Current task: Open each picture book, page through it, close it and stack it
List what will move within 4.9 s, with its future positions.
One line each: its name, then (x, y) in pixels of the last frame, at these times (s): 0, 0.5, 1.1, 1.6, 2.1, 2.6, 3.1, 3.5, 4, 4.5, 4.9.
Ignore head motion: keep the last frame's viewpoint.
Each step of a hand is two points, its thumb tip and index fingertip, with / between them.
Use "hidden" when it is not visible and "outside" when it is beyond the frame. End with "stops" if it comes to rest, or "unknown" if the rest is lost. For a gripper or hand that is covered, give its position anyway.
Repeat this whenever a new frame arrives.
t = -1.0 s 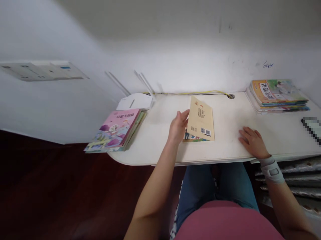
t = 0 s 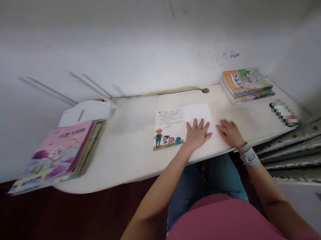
yellow picture book: (184, 126) (185, 127) (186, 130) (188, 128) (190, 125) (191, 126) (191, 127) (193, 126) (195, 125) stops
left hand: (212, 134)/(209, 123) (216, 133)/(211, 123) (217, 135)/(212, 125) (218, 135)/(213, 125) (210, 134)/(205, 122) (205, 135)/(199, 123) (206, 134)/(200, 123) (207, 134)/(201, 123) (209, 133)/(204, 123) stops
right hand: (220, 131)/(216, 127) (221, 130)/(216, 124) (221, 128)/(221, 122) unknown

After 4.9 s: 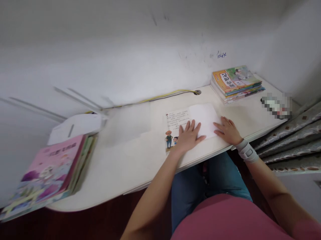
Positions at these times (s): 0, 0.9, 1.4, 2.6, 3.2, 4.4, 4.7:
right hand: (216, 131)/(214, 124) (216, 132)/(214, 124) (216, 132)/(214, 124) (216, 132)/(213, 124) (212, 132)/(210, 125) (184, 139)/(182, 138) (210, 124)/(206, 128)

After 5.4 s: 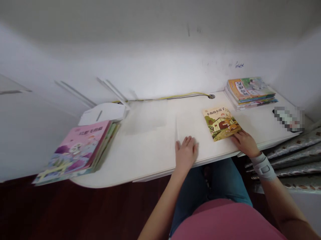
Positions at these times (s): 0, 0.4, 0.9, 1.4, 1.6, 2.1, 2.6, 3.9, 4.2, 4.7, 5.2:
yellow picture book: (222, 124) (221, 123) (221, 122) (220, 123) (220, 122) (213, 124) (214, 124) (214, 128) stops
left hand: (196, 144)/(195, 139) (217, 139)/(209, 128) (215, 138)/(210, 129) (209, 136)/(203, 126) (201, 135)/(193, 125) (196, 134)/(189, 125) (197, 135)/(191, 126) (199, 134)/(191, 125) (199, 134)/(190, 125) (198, 134)/(190, 125) (201, 136)/(191, 125)
right hand: (231, 138)/(232, 137) (239, 133)/(241, 124) (237, 132)/(238, 124) (219, 133)/(213, 121) (212, 138)/(204, 130) (204, 140)/(197, 135) (198, 115)/(198, 107) (198, 117)/(199, 114) (199, 118)/(200, 115) (199, 119)/(200, 116) (198, 118)/(198, 114)

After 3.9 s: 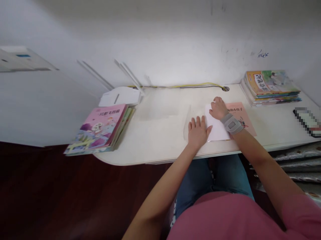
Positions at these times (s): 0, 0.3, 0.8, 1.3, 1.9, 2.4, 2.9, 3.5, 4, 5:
left hand: (211, 127)/(202, 117) (210, 126)/(202, 117) (210, 127)/(201, 116) (212, 129)/(203, 117) (212, 130)/(203, 117) (211, 130)/(204, 118) (210, 129)/(203, 117) (209, 129)/(203, 117) (208, 127)/(203, 118) (224, 127)/(223, 119)
right hand: (211, 109)/(212, 107) (211, 110)/(212, 107) (211, 111)/(212, 108) (210, 110)/(210, 106) (207, 103)/(204, 99) (211, 118)/(208, 115) (209, 115)/(203, 109) (202, 115)/(198, 107) (232, 118)/(231, 110) (233, 120)/(232, 112)

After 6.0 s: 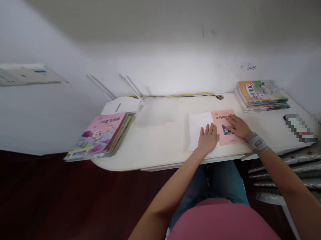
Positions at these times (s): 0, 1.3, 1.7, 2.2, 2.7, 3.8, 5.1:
yellow picture book: (214, 129) (217, 128) (220, 130) (218, 134) (215, 129) (211, 127) (210, 128)
left hand: (219, 135)/(215, 126) (212, 133)/(207, 120) (218, 133)/(211, 119) (203, 122)/(199, 121) (197, 114)/(197, 113) (215, 127)/(211, 115) (193, 120)/(192, 119)
right hand: (227, 127)/(226, 119) (221, 145)/(216, 132) (234, 126)/(228, 124) (234, 119)/(235, 119) (229, 114)/(227, 113) (205, 115)/(203, 113) (217, 117)/(217, 118)

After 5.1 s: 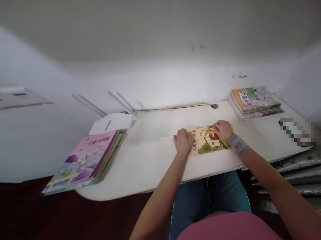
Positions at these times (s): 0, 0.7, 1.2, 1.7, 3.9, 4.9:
yellow picture book: (208, 139) (206, 138) (204, 137) (206, 140) (255, 96) (254, 98)
left hand: (189, 133)/(188, 132) (191, 131)/(190, 129) (189, 127)/(186, 133) (189, 130)/(185, 130) (240, 95)/(237, 94) (163, 133)/(157, 130)
right hand: (214, 127)/(214, 128) (216, 125)/(215, 123) (220, 121)/(221, 123) (219, 124)/(221, 126) (222, 123)/(221, 124) (222, 122)/(222, 123)

